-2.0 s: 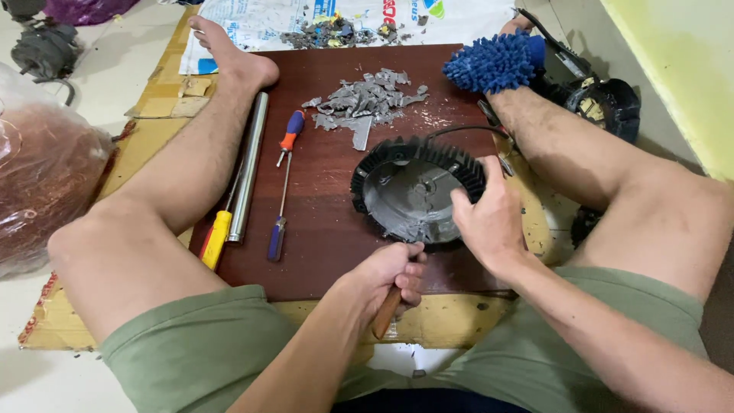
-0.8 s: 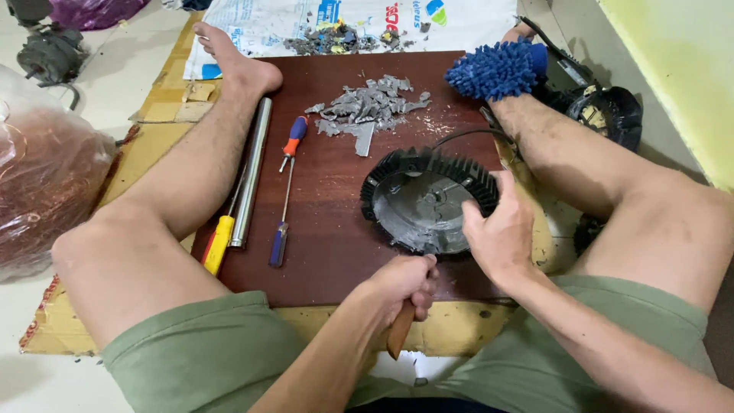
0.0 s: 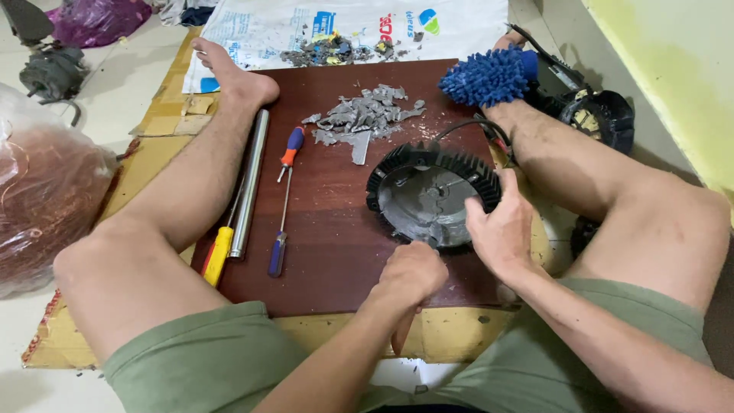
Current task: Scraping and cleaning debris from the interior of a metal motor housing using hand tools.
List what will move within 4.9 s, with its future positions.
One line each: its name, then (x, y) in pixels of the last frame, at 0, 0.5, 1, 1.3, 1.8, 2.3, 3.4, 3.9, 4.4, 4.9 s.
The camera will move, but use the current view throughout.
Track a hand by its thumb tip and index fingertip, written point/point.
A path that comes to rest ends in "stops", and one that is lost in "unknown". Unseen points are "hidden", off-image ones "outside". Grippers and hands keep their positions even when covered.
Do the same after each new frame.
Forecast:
black finned motor housing: (434, 198) (434, 202) (431, 204) (431, 203) (422, 207) (424, 205) (416, 206) (407, 203) (403, 193) (403, 197)
wooden-handled scraping knife: (411, 294) (412, 285) hidden hidden hidden (399, 297) hidden hidden hidden (392, 281)
left hand: (431, 254)/(424, 267) (425, 260)/(423, 267) (421, 260)/(434, 269) (415, 262)/(428, 271) (419, 277)/(420, 283) (413, 298)/(410, 287) (380, 250)/(375, 264) (361, 234)/(354, 249) (392, 258)/(382, 264) (412, 262)/(399, 268)
right hand: (476, 202)/(489, 177) (478, 205)/(489, 181) (474, 212)/(489, 181) (472, 215)/(491, 184) (465, 224)/(480, 199) (467, 221)/(482, 194) (461, 217)/(472, 195) (446, 210)/(463, 182) (442, 193)/(456, 169) (441, 199)/(457, 172)

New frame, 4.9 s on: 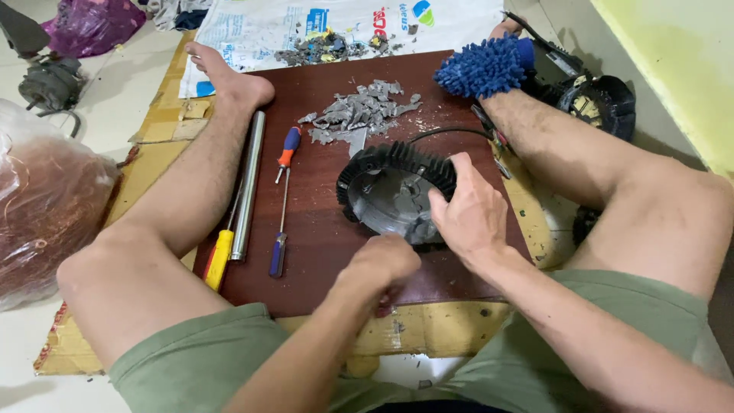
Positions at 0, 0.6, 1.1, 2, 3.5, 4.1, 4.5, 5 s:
black finned motor housing: (397, 195) (391, 193) (384, 195) (388, 203) (396, 206) (384, 206) (386, 206) (375, 212)
left hand: (408, 259)/(397, 266) (357, 239)/(346, 251) (405, 260)/(388, 282) (358, 254)/(355, 269) (347, 229)/(345, 253) (360, 257)/(358, 258) (380, 272)/(383, 287) (355, 257)/(356, 262)
right hand: (434, 195)/(450, 168) (429, 193)/(443, 170) (421, 197)/(437, 165) (426, 206)/(441, 181) (436, 196)/(436, 170) (420, 198)/(422, 173) (427, 201)/(430, 179) (408, 210)/(414, 182)

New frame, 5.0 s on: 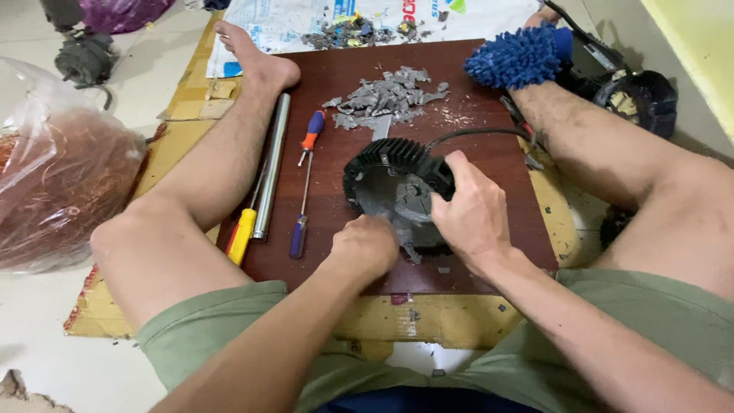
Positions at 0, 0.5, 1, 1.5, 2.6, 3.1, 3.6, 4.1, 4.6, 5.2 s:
black finned motor housing: (400, 195) (396, 194) (390, 197) (392, 195) (387, 188) (391, 179) (393, 182) stops
wooden-handled scraping knife: hidden hidden (381, 265) (375, 259) hidden hidden hidden (366, 256) hidden hidden
left hand: (374, 241)/(374, 245) (369, 245)/(365, 254) (389, 257)/(380, 264) (384, 265)/(375, 278) (375, 233)/(379, 240) (372, 239)/(370, 248) (362, 221)/(367, 229) (380, 262)/(377, 250) (358, 224)/(360, 233) (370, 230)/(361, 245)
right hand: (435, 194)/(443, 167) (434, 196)/(441, 169) (427, 200)/(434, 171) (430, 197)/(436, 172) (422, 192)/(430, 166) (426, 176)/(433, 151) (431, 176)/(437, 150) (427, 179)/(436, 155) stops

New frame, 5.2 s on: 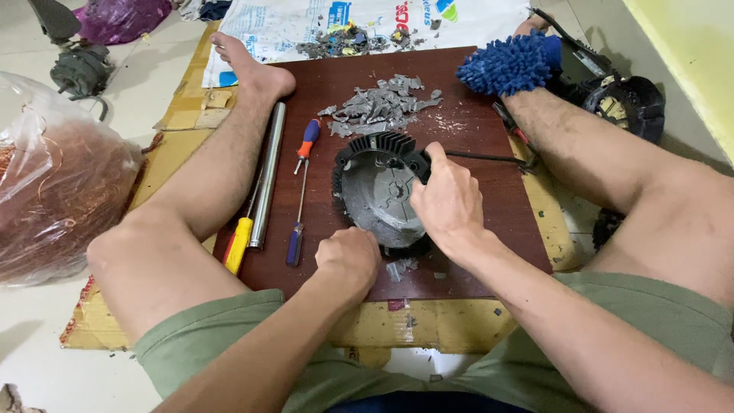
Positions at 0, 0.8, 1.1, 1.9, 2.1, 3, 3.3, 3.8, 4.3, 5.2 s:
wooden-handled scraping knife: hidden hidden hidden (322, 239) (328, 231) (337, 222) (331, 234) (327, 227) (318, 232) (320, 260)
left hand: (367, 237)/(358, 252) (339, 249)/(346, 256) (344, 245)/(342, 248) (352, 230)/(352, 235) (356, 220)/(356, 228) (367, 208)/(365, 220) (358, 225)/(357, 238) (346, 202)/(349, 216) (350, 227)/(348, 231) (363, 229)/(352, 238)

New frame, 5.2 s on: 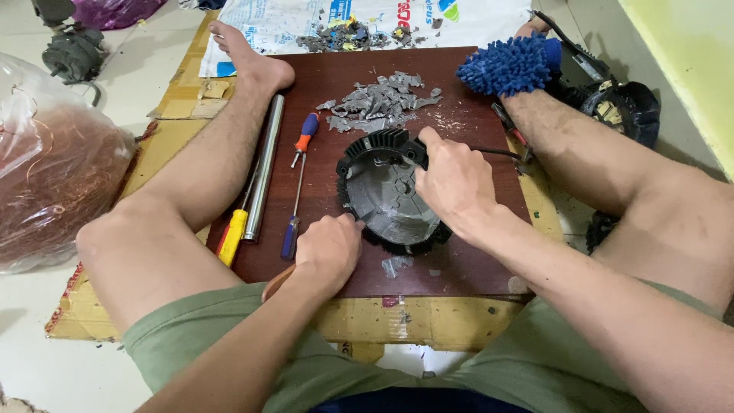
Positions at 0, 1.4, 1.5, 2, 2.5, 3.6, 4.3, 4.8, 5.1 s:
black finned motor housing: (391, 192) (405, 227) (414, 234) (411, 231) (412, 231) (378, 189) (380, 200) (385, 216) (385, 223)
wooden-handled scraping knife: (314, 255) (323, 289) (325, 295) (330, 294) (329, 298) (302, 211) (297, 204) (294, 199) hidden
left hand: (358, 224)/(348, 233) (349, 251)/(352, 264) (352, 257)/(357, 269) (357, 263)/(358, 257) (356, 270)/(357, 261) (329, 176)/(327, 194) (327, 190)/(322, 207) (311, 230)/(304, 220) (345, 222)/(344, 230)
right hand: (425, 173)/(423, 149) (437, 193)/(434, 177) (436, 199)/(438, 180) (431, 226)/(480, 202) (441, 236)/(442, 228) (407, 167)/(416, 147) (407, 175)/(419, 152) (402, 181)/(406, 168) (405, 188)/(413, 168)

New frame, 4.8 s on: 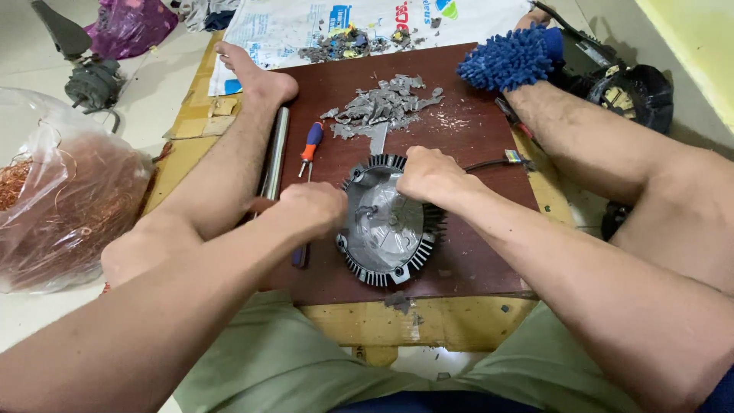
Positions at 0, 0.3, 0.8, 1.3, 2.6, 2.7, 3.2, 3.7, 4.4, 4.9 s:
black finned motor housing: (390, 219) (391, 227) (398, 236) (399, 235) (423, 181) (424, 186) (417, 195) (418, 195) (418, 198) (406, 196)
left hand: (319, 237)/(313, 227) (352, 227)/(351, 235) (343, 255)/(345, 263) (337, 253)/(343, 265) (383, 240)/(389, 249) (393, 239)/(396, 252) (421, 247)/(409, 254) (388, 235)/(386, 244) (393, 252)/(395, 261) (386, 251)/(388, 259)
right hand: (404, 184)/(409, 171) (407, 191)/(415, 170) (433, 202)/(440, 182) (429, 199)/(437, 177) (470, 189)/(481, 160) (471, 194)/(481, 164) (462, 209)/(474, 179) (465, 213)/(475, 187) (453, 206)/(472, 184) (440, 180)/(438, 154)

